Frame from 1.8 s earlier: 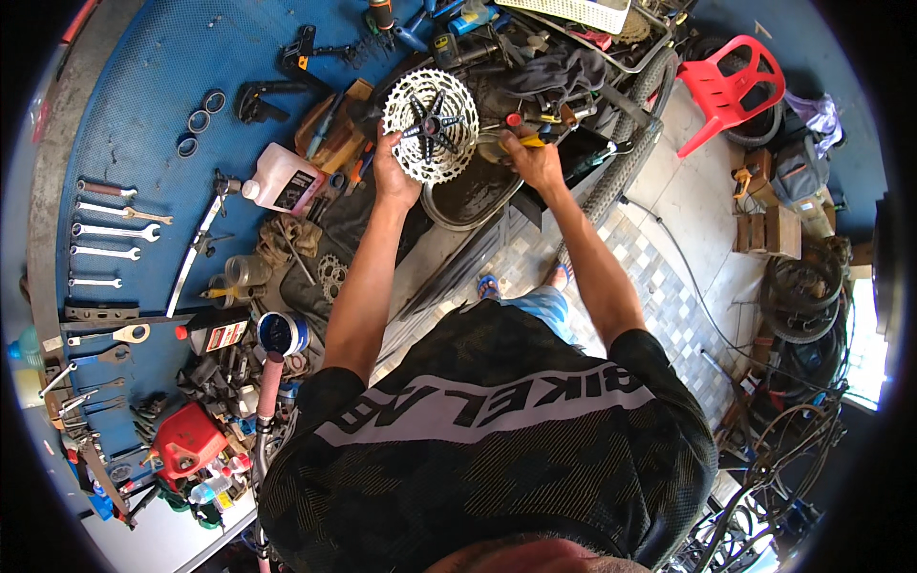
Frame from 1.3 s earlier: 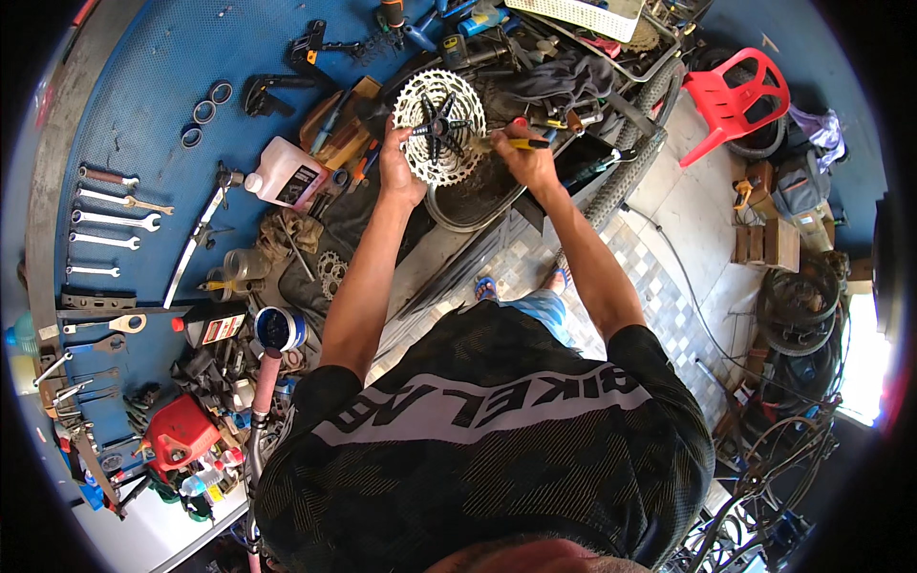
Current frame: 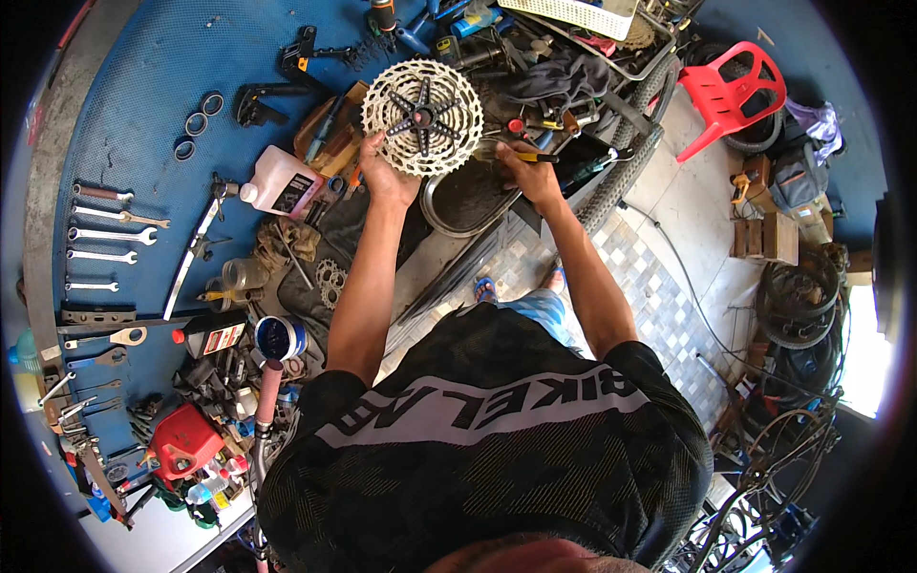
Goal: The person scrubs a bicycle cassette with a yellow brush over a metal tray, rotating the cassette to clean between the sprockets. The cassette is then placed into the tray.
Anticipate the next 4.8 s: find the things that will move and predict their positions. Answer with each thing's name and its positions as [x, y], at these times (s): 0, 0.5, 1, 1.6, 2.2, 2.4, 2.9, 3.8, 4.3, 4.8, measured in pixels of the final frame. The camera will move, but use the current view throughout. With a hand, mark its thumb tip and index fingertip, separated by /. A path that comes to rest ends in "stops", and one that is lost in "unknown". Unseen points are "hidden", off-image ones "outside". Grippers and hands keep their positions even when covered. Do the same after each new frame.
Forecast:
silver bicycle cassette: [421, 117] [436, 136] [415, 139] [431, 127] [440, 125] [448, 123] [435, 127] [443, 138] [444, 143] [440, 146]
yellow-handled brush: [516, 155] [511, 118] [506, 165] [479, 166] [502, 166] [497, 169] [515, 171] [483, 156] [481, 159] [477, 170]
left hand: [379, 130]/[398, 105] [371, 126]/[414, 117] [369, 151]/[395, 128] [398, 134]/[418, 114] [409, 131]/[429, 110] [412, 131]/[433, 111] [399, 133]/[421, 112] [412, 144]/[427, 121] stops
right hand: [497, 144]/[497, 158] [480, 122]/[495, 121] [497, 171]/[498, 153] [457, 171]/[464, 159] [476, 166]/[483, 155] [474, 169]/[479, 156] [501, 171]/[504, 158] [467, 163]/[472, 154] [465, 164]/[471, 152] [473, 173]/[472, 160]

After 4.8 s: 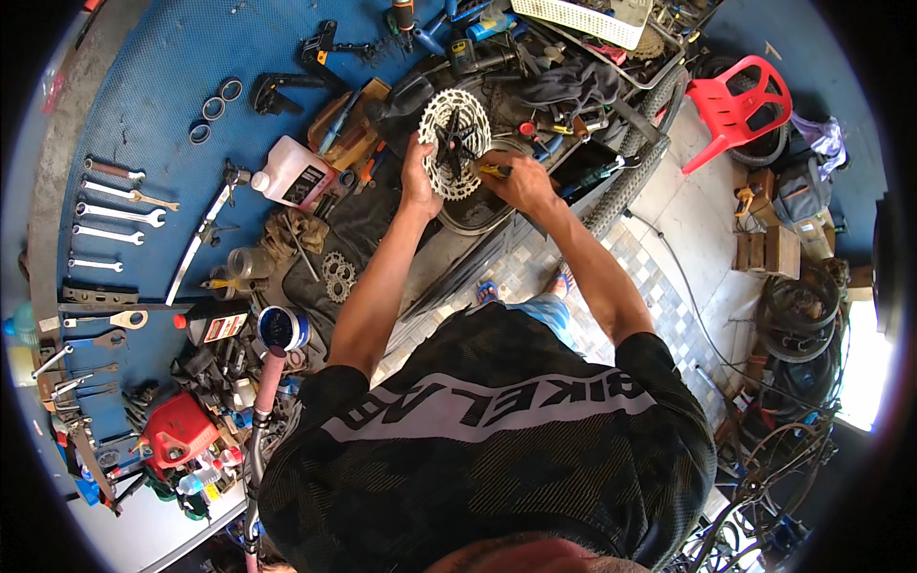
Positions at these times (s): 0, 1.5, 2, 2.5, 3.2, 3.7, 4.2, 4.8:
silver bicycle cassette: [454, 143] [459, 126] [432, 116] [457, 121] [457, 127] [458, 115] [436, 144] [445, 150]
yellow-handled brush: [489, 169] [508, 159] [515, 181] [499, 145] [501, 155] [532, 135] [520, 162] [502, 164]
left hand: [429, 142]/[439, 120] [428, 136]/[438, 108] [379, 133]/[405, 103] [411, 133]/[435, 109] [421, 134]/[440, 111] [392, 123]/[432, 106] [387, 134]/[419, 123] [396, 123]/[432, 122]
right hand: [485, 172]/[485, 159] [492, 152]/[491, 147] [507, 184]/[508, 165] [488, 147]/[490, 140] [492, 158]/[490, 146] [503, 131]/[503, 131] [503, 165]/[510, 155] [483, 165]/[487, 160]

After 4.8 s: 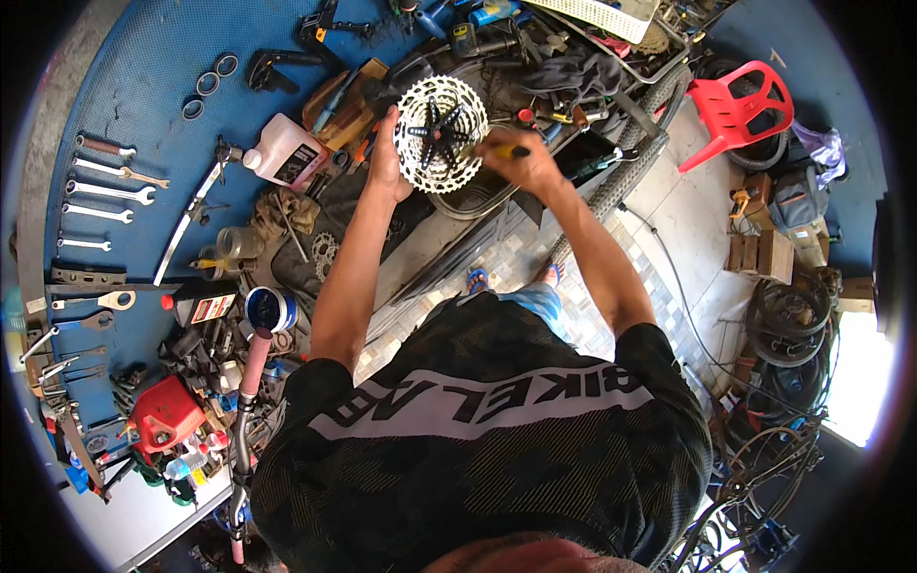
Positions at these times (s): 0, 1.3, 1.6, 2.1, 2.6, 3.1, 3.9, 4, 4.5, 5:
silver bicycle cassette: [440, 135] [421, 120] [432, 117] [439, 120] [446, 120] [446, 123] [456, 131] [449, 131] stops
yellow-handled brush: [497, 150] [511, 158] [491, 149] [489, 152] [487, 154] [506, 150] [496, 128] [503, 128] [484, 141] [481, 141]
left hand: [391, 106]/[428, 106] [365, 106]/[402, 91] [375, 106]/[412, 93] [390, 103]/[428, 93] [398, 101]/[434, 96] [398, 101]/[436, 97] [409, 109]/[439, 106] [403, 109]/[435, 105] [404, 106]/[438, 106] [409, 105]/[436, 104]
right hand: [477, 151]/[482, 147] [494, 150]/[498, 158] [478, 140]/[475, 152] [469, 157]/[471, 151] [465, 162]/[467, 154] [482, 156]/[484, 153] [482, 120]/[490, 133] [481, 120]/[486, 130] [470, 150]/[471, 138] [471, 149]/[472, 138]

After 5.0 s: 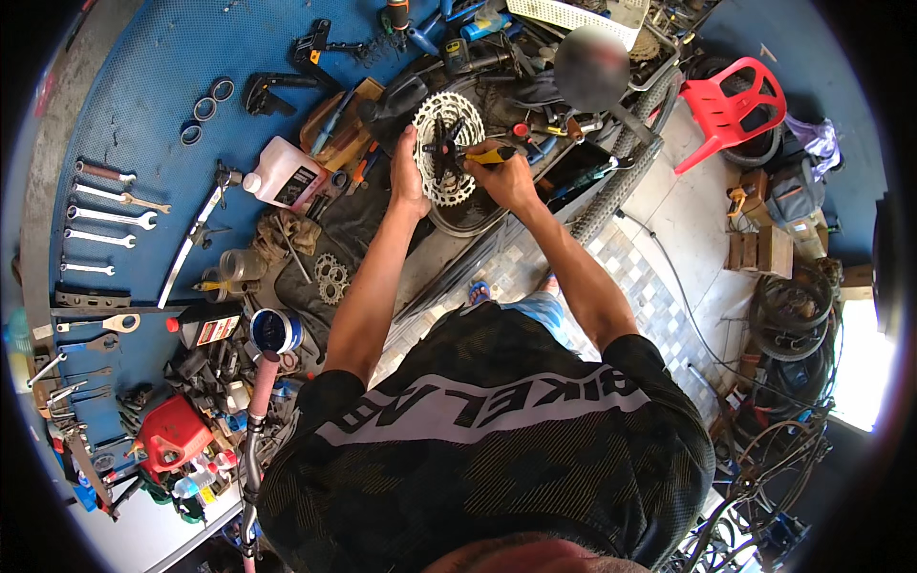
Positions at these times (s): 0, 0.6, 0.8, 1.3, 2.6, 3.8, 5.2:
silver bicycle cassette: [447, 148] [427, 137] [428, 135] [441, 137] [444, 136] [439, 144] [439, 126]
yellow-handled brush: [481, 156] [517, 175] [520, 170] [489, 146] [466, 163] [500, 146] [501, 153]
left hand: [410, 122]/[436, 120] [360, 126]/[401, 112] [361, 126]/[401, 111] [394, 130]/[423, 119] [407, 118]/[426, 114] [404, 123]/[429, 120] [392, 128]/[418, 111]
right hand: [472, 164]/[473, 154] [508, 181]/[515, 168] [510, 168]/[520, 163] [475, 140]/[477, 151] [460, 160]/[469, 153] [484, 143]/[489, 142] [484, 151]/[489, 149]

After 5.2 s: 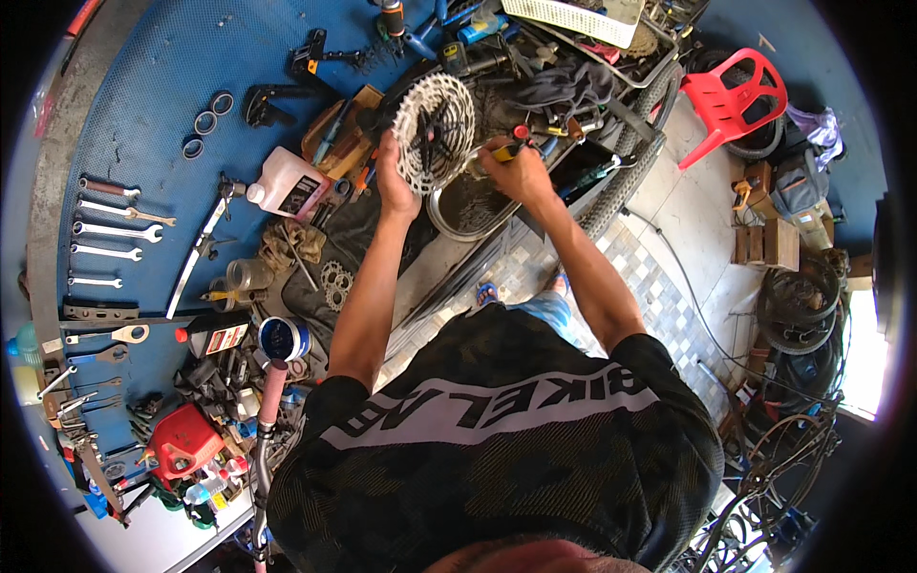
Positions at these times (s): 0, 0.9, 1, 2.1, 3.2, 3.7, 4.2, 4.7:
silver bicycle cassette: [433, 133] [445, 140] [445, 137] [434, 152] [431, 154] [439, 135] stops
yellow-handled brush: [496, 156] [486, 157] [481, 155] [501, 191] stops
thin metal blade tool: hidden hidden hidden hidden [513, 117] [503, 137] [496, 142] [493, 145]
left hand: [387, 138]/[412, 119] [397, 135]/[426, 118] [397, 133]/[426, 116] [411, 164]/[401, 152] [387, 198]/[388, 160] [386, 172]/[396, 133] [389, 165]/[402, 128] [389, 164]/[401, 129]
right hand: [479, 155]/[484, 153] [461, 163]/[470, 168] [459, 162]/[469, 166] [508, 172]/[491, 161] [544, 128]/[540, 116] [514, 136]/[509, 133] [495, 151]/[503, 143] [494, 155]/[502, 146]

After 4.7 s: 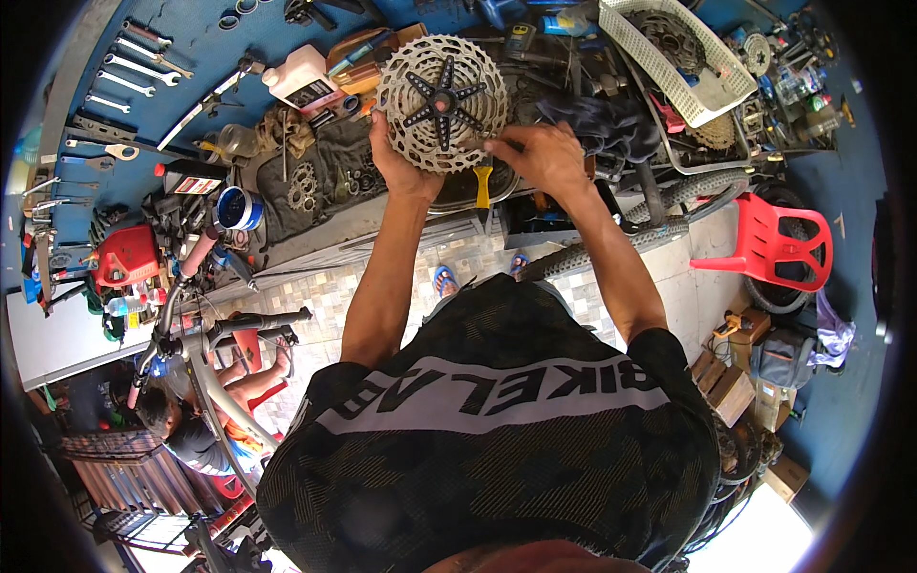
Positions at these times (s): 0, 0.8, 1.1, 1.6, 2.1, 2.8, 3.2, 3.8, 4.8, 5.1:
silver bicycle cassette: [443, 103] [442, 106] [440, 104] [435, 105] [421, 110] [419, 109] [415, 123] [428, 137] [445, 120] [436, 107]
yellow-handled brush: [481, 185] [481, 185] [481, 185] [481, 185] [481, 185] [486, 176] [503, 147] [499, 170] [462, 137] [473, 129]
thin metal blade tool: [486, 140] [466, 146] [465, 144] [467, 144] [575, 75] stops
left hand: [373, 111]/[410, 82] [389, 113]/[411, 90] [395, 114]/[410, 93] [387, 116]/[408, 94] [345, 124]/[383, 90] [344, 123]/[384, 91] [356, 124]/[392, 102] [375, 100]/[413, 106] [396, 110]/[414, 104] [392, 110]/[416, 98]
right hand: [487, 149]/[505, 145] [474, 147]/[496, 146] [476, 149]/[498, 147] [473, 151]/[495, 150] [561, 117]/[563, 101] [497, 203]/[479, 192] [491, 153]/[495, 142] [489, 177]/[493, 160] [432, 138]/[441, 137] [443, 122]/[449, 134]

